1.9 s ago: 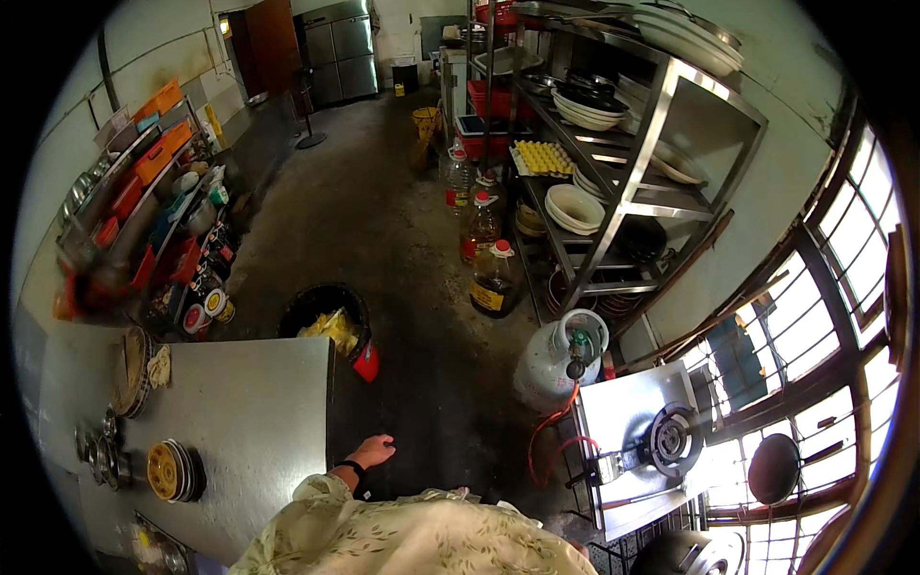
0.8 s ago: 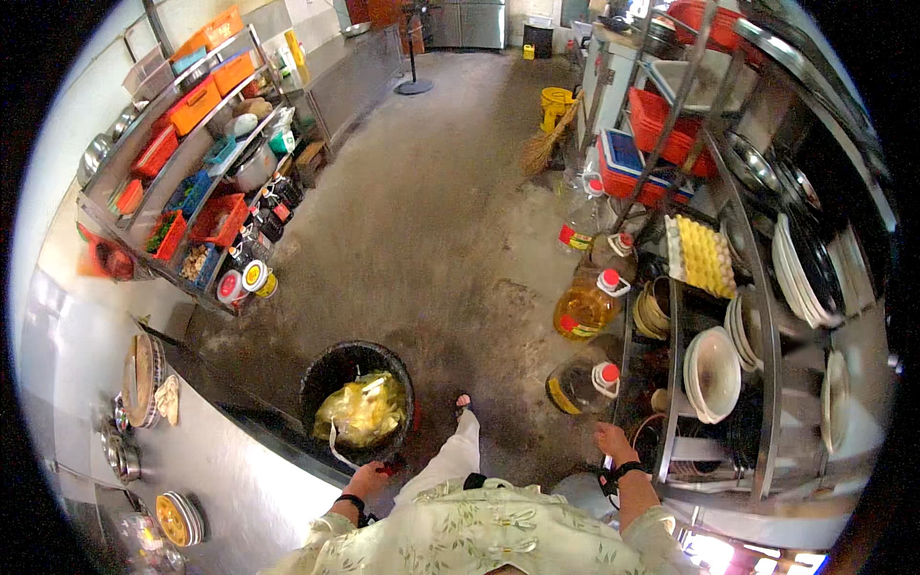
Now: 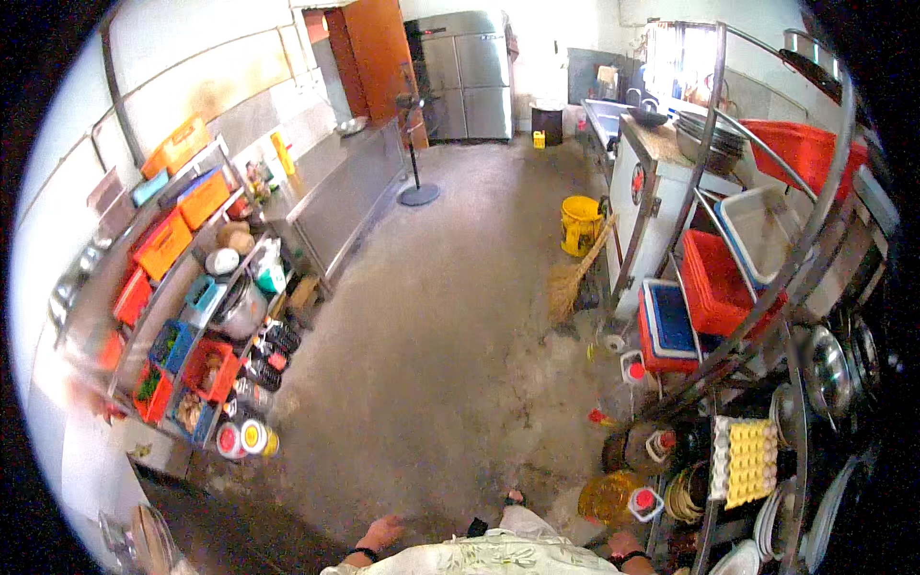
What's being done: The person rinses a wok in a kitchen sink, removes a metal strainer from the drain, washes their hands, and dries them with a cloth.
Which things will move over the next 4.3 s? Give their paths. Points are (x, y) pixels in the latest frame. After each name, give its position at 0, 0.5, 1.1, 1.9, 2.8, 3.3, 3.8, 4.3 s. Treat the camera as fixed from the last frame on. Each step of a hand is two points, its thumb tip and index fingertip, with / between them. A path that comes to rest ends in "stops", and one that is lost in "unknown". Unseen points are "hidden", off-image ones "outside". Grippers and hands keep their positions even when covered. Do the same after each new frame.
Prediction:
metal wok with handle: (648, 115) (648, 115) (648, 115) (648, 115) (658, 121) (613, 117) (593, 114) (612, 119)
left hand: (402, 529)/(397, 519) (389, 436)/(378, 429) (429, 256)/(433, 262) (443, 203)/(441, 209) (495, 169)/(496, 171) (544, 132)/(547, 134) (579, 112)/(575, 117) (602, 119)/(601, 119)
right hand: (608, 541)/(609, 537) (545, 342)/(546, 328) (607, 350)/(611, 354) (570, 210)/(572, 215) (653, 128)/(657, 137) (609, 120)/(612, 123) (601, 119)/(605, 126) (629, 137)/(632, 144)

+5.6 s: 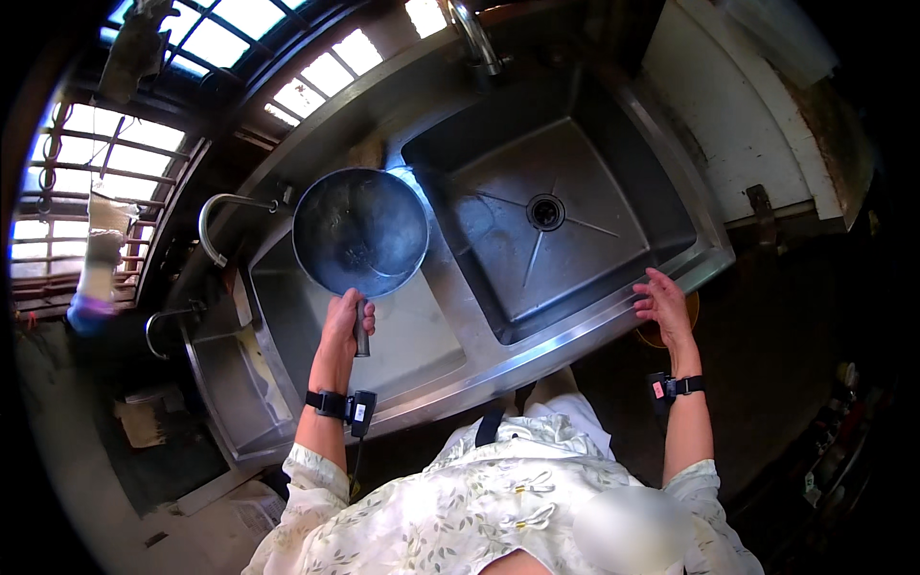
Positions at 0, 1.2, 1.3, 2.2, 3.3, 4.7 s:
metal wok with handle: (361, 233) (342, 293) (337, 330) (352, 390) (357, 364) (369, 367)
small metal drain strainer: (545, 213) (545, 213) (545, 213) (545, 213) (632, 203) (625, 226)
left hand: (361, 293)/(361, 304) (374, 346)/(380, 356) (371, 373)/(378, 384) (385, 424)/(397, 436) (386, 405)/(395, 417) (397, 408)/(407, 418)
right hand: (653, 281)/(649, 269) (618, 233)/(613, 222) (605, 238)/(600, 230) (554, 236)/(548, 231) (636, 224)/(634, 224) (652, 230)/(646, 228)

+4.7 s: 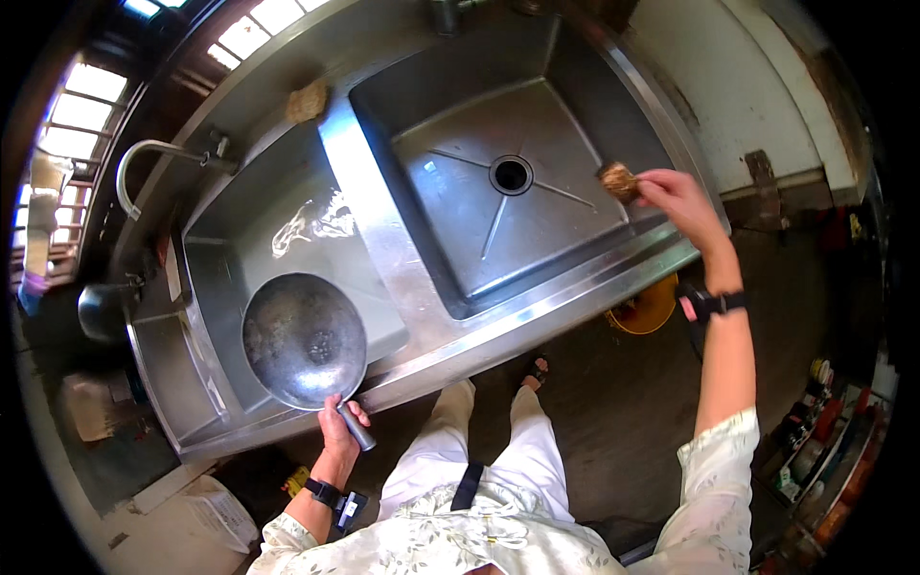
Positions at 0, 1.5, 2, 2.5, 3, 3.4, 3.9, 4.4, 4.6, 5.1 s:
metal wok with handle: (305, 342) (314, 301) (295, 242) (346, 229) (285, 271) (225, 319) (198, 367) (159, 355) (153, 335) (163, 326)
left hand: (335, 392)/(347, 404) (343, 359)/(355, 367) (280, 381)/(293, 381) (334, 532)/(339, 531) (256, 464)/(250, 459) (242, 396)/(247, 399) (233, 406)/(241, 403) (204, 415)/(195, 413) (207, 421)/(198, 419) (208, 424)/(202, 418)
right hand: (649, 188)/(640, 187) (382, 329)/(398, 336) (335, 279)/(339, 290) (378, 252)/(386, 247) (325, 293)/(330, 300) (248, 338)/(255, 341) (206, 369)/(211, 371) (172, 357)/(175, 365) (162, 339)/(168, 346) (191, 347)/(164, 317)

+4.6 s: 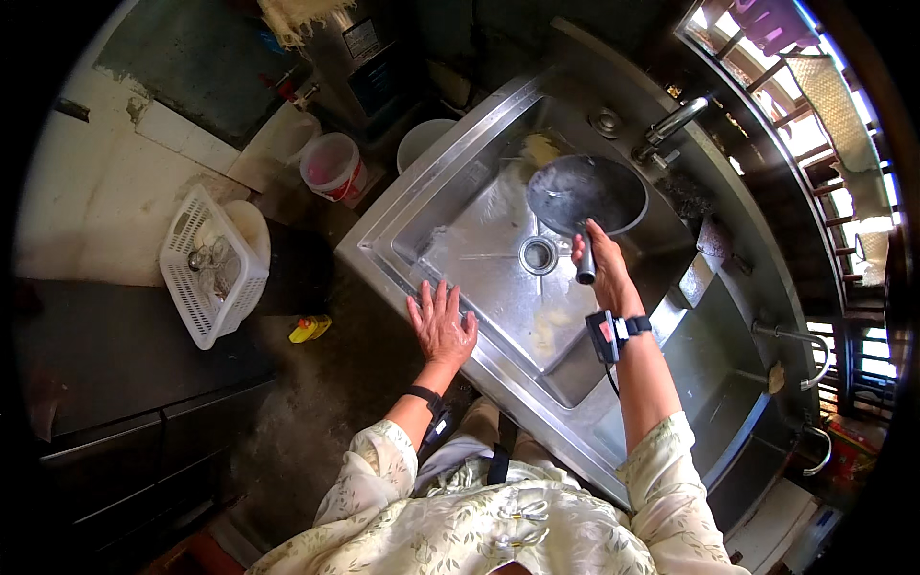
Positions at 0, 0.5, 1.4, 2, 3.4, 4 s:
metal wok with handle: (586, 197) (642, 265) (663, 407) (689, 377) (734, 303) (704, 410)
left hand: (471, 316)/(455, 288) (462, 314)/(458, 293) (466, 320)/(426, 297) (469, 317)/(433, 291) stops
right hand: (589, 221)/(582, 236) (642, 341)/(683, 308) (652, 430)/(646, 435) (678, 432)/(670, 450) (701, 379)/(713, 369) (679, 426)/(686, 432)

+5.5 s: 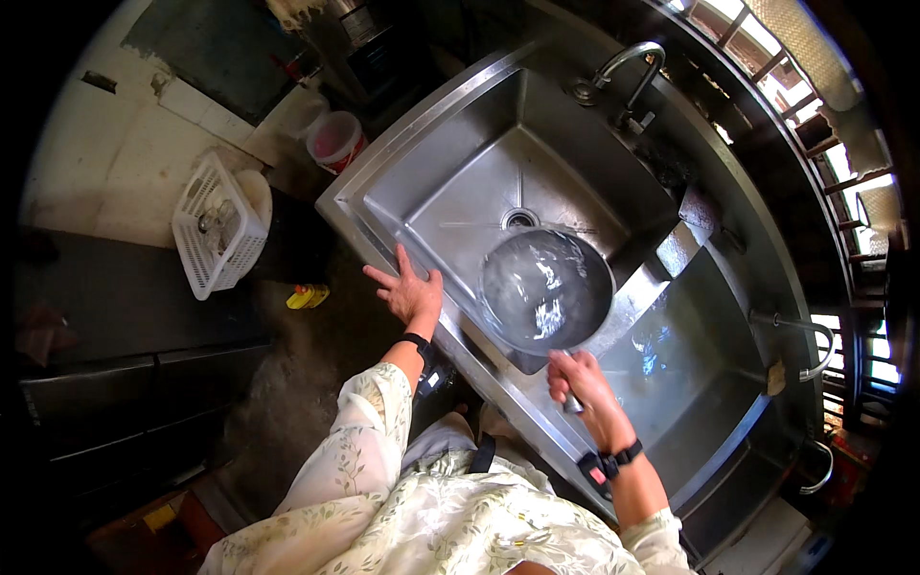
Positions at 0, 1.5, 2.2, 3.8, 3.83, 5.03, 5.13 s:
metal wok with handle: (546, 290) (619, 313) (725, 520) (686, 416) (694, 422) (725, 571) (721, 570)
left hand: (430, 274)/(399, 246) (425, 256)/(389, 236) unknown
right hand: (553, 352)/(563, 374) (551, 404)/(547, 420) (716, 508)/(712, 514) (642, 468)/(641, 453) (648, 474)/(647, 459) outside outside

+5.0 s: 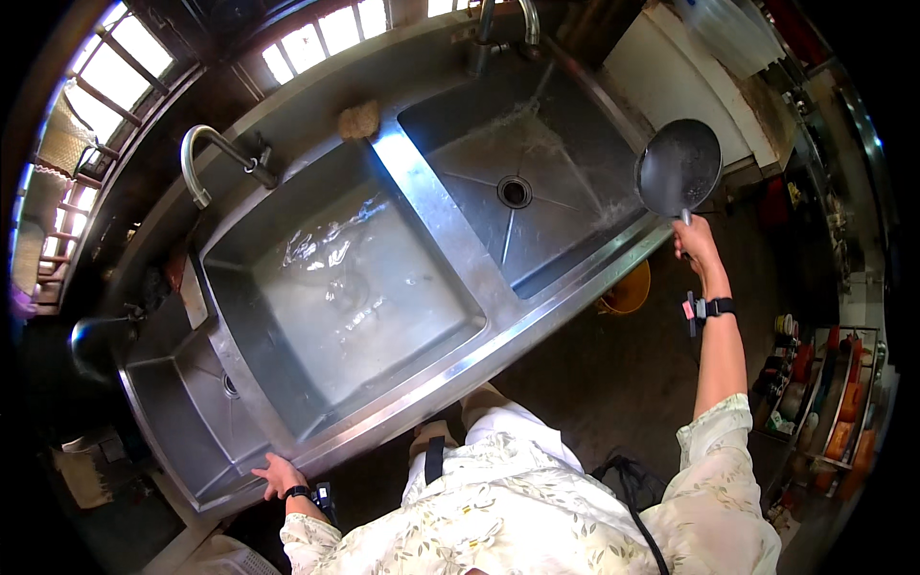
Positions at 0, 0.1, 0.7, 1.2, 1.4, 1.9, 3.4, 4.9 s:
metal wok with handle: (678, 168) (676, 175) (666, 134) (647, 149) (550, 142) (388, 241) (495, 126) hidden
right hand: (672, 222)/(674, 228) (675, 239)/(677, 242) (644, 209)/(646, 210) (625, 201)/(621, 198) (559, 243)/(559, 241) (441, 294)/(442, 281) (509, 214)/(497, 211) (431, 176)/(423, 167)

